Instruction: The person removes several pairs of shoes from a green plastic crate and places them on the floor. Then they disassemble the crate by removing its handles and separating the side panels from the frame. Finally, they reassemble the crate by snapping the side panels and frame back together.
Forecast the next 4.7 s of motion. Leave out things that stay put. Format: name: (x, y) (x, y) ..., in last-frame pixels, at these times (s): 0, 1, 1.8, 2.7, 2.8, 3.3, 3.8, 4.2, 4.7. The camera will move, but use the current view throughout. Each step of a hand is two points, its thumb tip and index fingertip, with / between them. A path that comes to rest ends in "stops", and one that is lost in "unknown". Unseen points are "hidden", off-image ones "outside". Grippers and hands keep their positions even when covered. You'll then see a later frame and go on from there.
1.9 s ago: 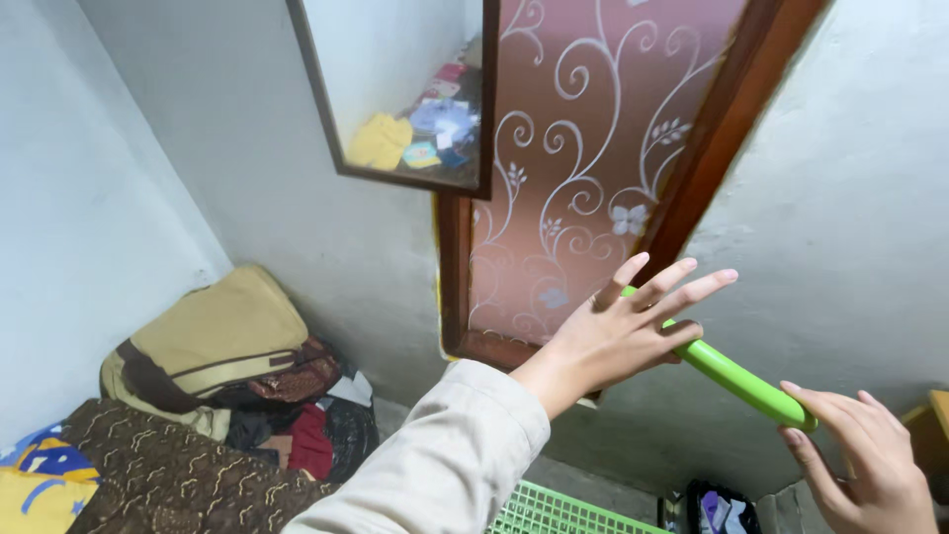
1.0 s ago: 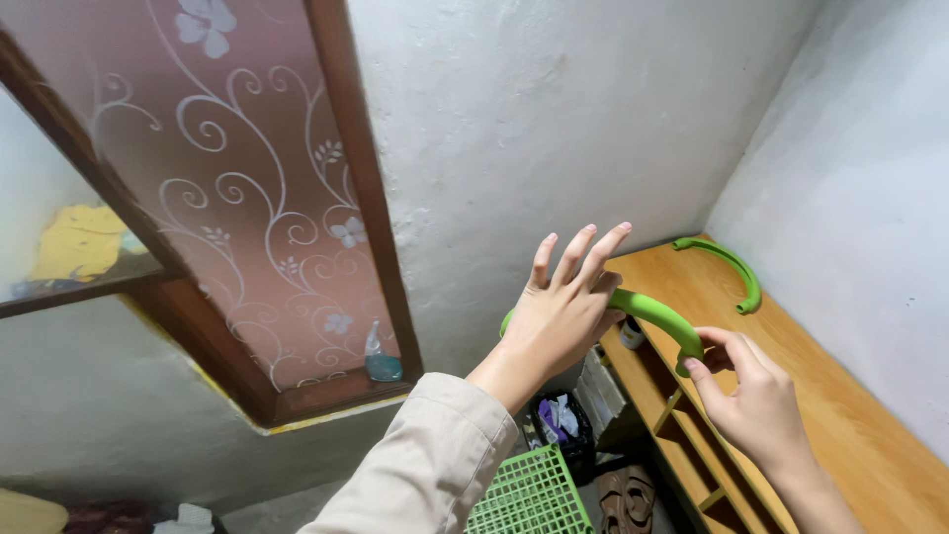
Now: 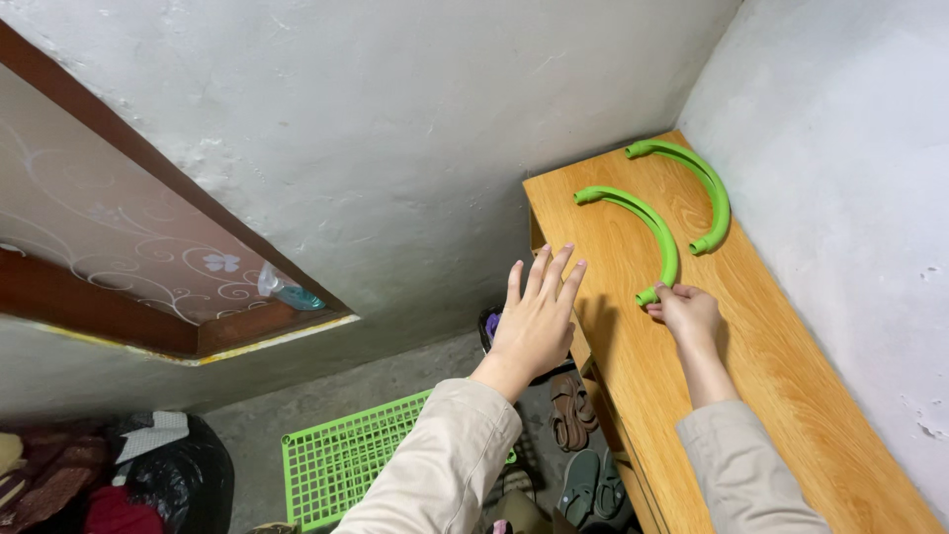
green curved plastic handle: (652, 221) (707, 187) (691, 195) (711, 217) (711, 217) hidden hidden hidden hidden
left hand: (561, 325)/(577, 261) (560, 325)/(571, 276) (548, 329)/(559, 281) (514, 347)/(513, 288) (495, 357)/(490, 298) (370, 419)/(354, 364) (290, 477)/(273, 430) (302, 466)/(292, 424) (387, 436)/(391, 402)
right hand: (662, 284)/(669, 289) (706, 251)/(710, 258) (692, 257)/(705, 261) (570, 287)/(577, 271) (561, 294)/(570, 274) (432, 367)/(436, 340) (388, 451)/(390, 418) (418, 450)/(420, 415) (505, 429)/(509, 399)

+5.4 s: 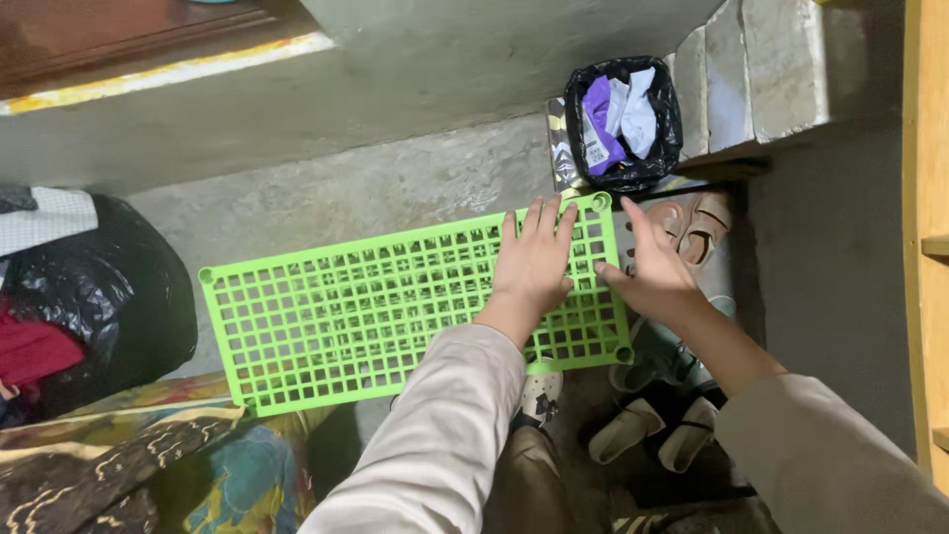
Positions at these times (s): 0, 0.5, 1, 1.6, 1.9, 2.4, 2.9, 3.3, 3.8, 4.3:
green plastic grid panel: (415, 307) (423, 305) (422, 309) (417, 314) (428, 307) (417, 319) (402, 322) (400, 323) (365, 330) (335, 373)
green plastic rack frame with shelves: (430, 311) (441, 311) (438, 311) (434, 315) (445, 313) (432, 321) (420, 325) (415, 327) (416, 361) (566, 422)
left hand: (566, 283)/(570, 202) (571, 271)/(576, 186) (570, 256)/(580, 190) (570, 275)/(572, 195) (581, 263)/(578, 178) (575, 273)/(570, 194) (554, 298)/(564, 217) (550, 298)/(559, 220) (546, 323)/(567, 199) (485, 380)/(463, 261)
right hand: (600, 269)/(630, 199) (577, 245)/(597, 191) (581, 246)/(593, 201) (566, 249)/(591, 194) (584, 225)/(600, 179) (601, 240)/(590, 192) (590, 242)/(582, 212) (579, 245)/(573, 214) (598, 244)/(584, 207) (518, 313)/(511, 264)

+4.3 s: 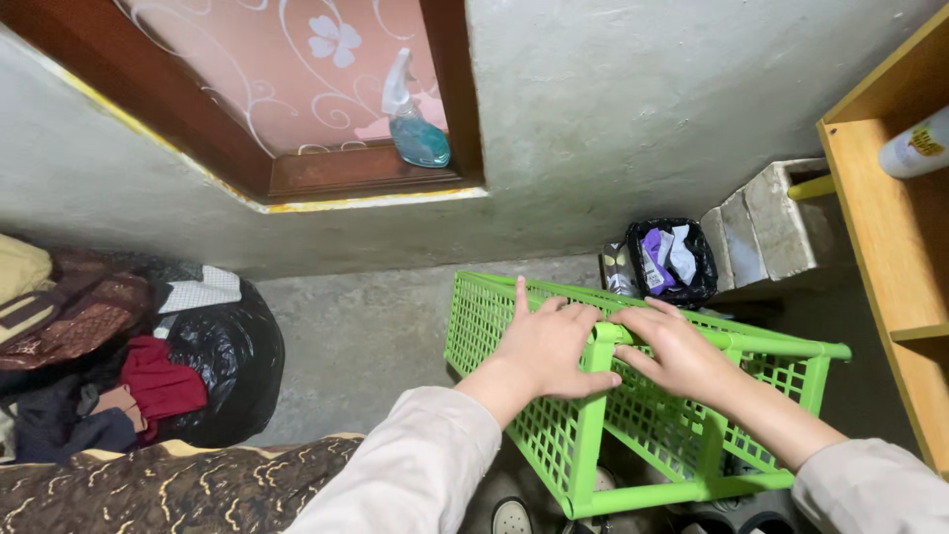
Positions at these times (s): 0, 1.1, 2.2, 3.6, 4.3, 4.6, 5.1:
green plastic grid panel: (504, 378) (410, 378) (396, 341) (415, 343) (410, 335) stops
green plastic rack frame with shelves: (660, 408) (550, 396) (545, 332) (561, 341) (563, 333) (554, 329) (548, 318)
left hand: (606, 384)/(589, 314) (454, 349)/(448, 310) (431, 389)/(444, 376) (451, 416)/(459, 379) (434, 421)/(442, 372) (434, 406)/(445, 351) (444, 396)/(460, 361)
right hand: (617, 352)/(612, 323) (463, 346)/(455, 317) (457, 411)/(462, 359) (458, 420)/(470, 389) (468, 409)/(482, 386) (469, 386)/(482, 364) (470, 366)/(476, 336)

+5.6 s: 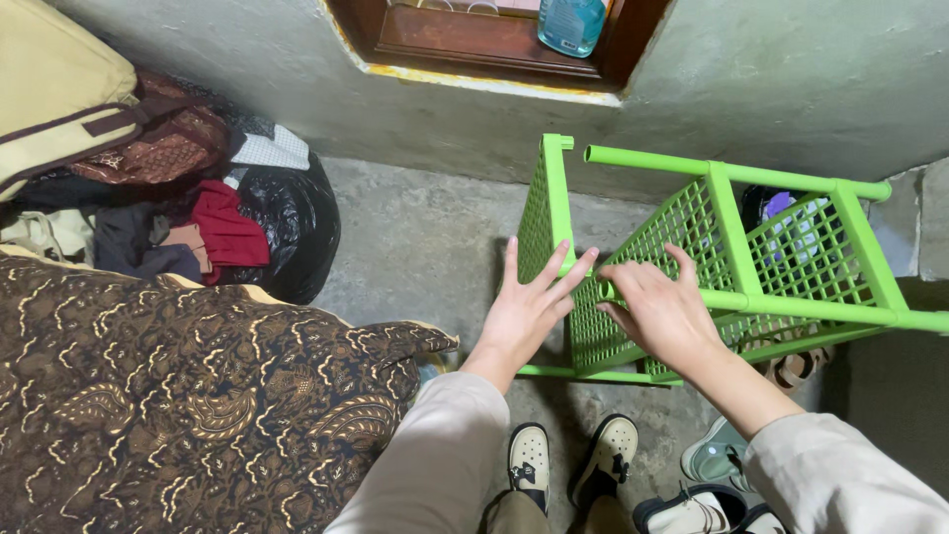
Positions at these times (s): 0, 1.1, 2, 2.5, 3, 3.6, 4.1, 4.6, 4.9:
green plastic grid panel: (544, 230) (482, 251) (489, 230) (486, 233) (497, 300) (511, 294) (542, 297) (534, 293) (544, 314)
green plastic rack frame with shelves: (712, 267) (636, 267) (647, 247) (643, 244) (665, 317) (691, 319) (740, 316) (726, 293) (714, 297)
left hand: (548, 316)/(558, 302) (541, 326)/(546, 307) (547, 310)/(563, 270) (545, 310)/(556, 273) (631, 365)/(599, 337) (651, 362)/(615, 350) (679, 319)/(654, 299) (685, 291)/(656, 292) (686, 363)/(658, 362)
right hand: (603, 305)/(606, 273) (655, 320)/(648, 284) (621, 317)/(604, 293) (622, 298)/(608, 276) (660, 280)/(626, 269) (703, 275)/(660, 269) (700, 321)/(695, 268) (675, 329)/(706, 261) (668, 285)/(693, 232)

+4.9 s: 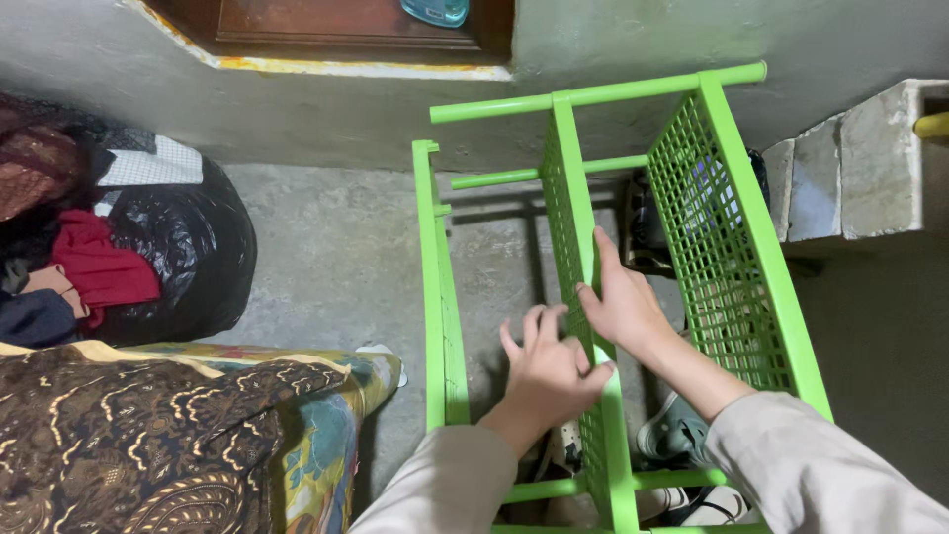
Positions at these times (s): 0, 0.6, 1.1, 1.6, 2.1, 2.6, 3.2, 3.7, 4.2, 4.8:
green plastic grid panel: (443, 334) (435, 330) (380, 336) (197, 369) (264, 359) (409, 376) (391, 369) (403, 413) (423, 429) (432, 426)
green plastic rack frame with shelves: (630, 297) (623, 309) (610, 349) (558, 409) (528, 396) (607, 383) (576, 365) (589, 390) (601, 423) (602, 415)
left hand: (602, 377)/(576, 375) (566, 345)/(540, 332) (546, 292)/(499, 293) (431, 255)/(431, 262) (466, 320)/(450, 293) (480, 343)/(481, 302) (397, 341)/(395, 294) (404, 354)/(402, 327) (443, 385)/(441, 351) (447, 352)/(445, 329)
right hand: (581, 287)/(604, 223) (566, 394)/(583, 334) (540, 473)/(480, 414) (481, 296)/(429, 228) (511, 338)/(463, 278) (597, 333)/(563, 296) (572, 336)/(547, 294) (577, 334)/(551, 300) (591, 367)/(552, 317) (449, 347)/(455, 321)

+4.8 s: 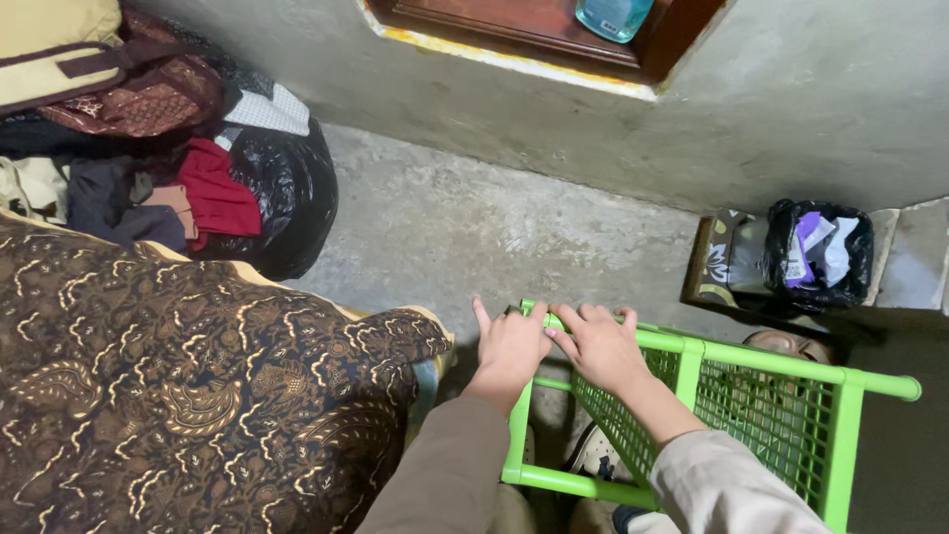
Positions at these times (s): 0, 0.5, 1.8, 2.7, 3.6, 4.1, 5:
green plastic grid panel: (519, 400) (518, 387) (502, 356) (484, 328) (528, 96) hidden hidden
green plastic rack frame with shelves: (704, 415) (702, 403) (683, 401) (693, 375) stops
left hand: (540, 337)/(539, 316) (535, 372)/(537, 319) (494, 435)/(503, 420) (491, 405)/(495, 393) (522, 426)/(559, 314) unknown
right hand: (552, 331)/(556, 310) (560, 329)/(559, 286) (524, 389)/(532, 340) (511, 290)/(507, 235) (559, 221)/(548, 148) outside unknown

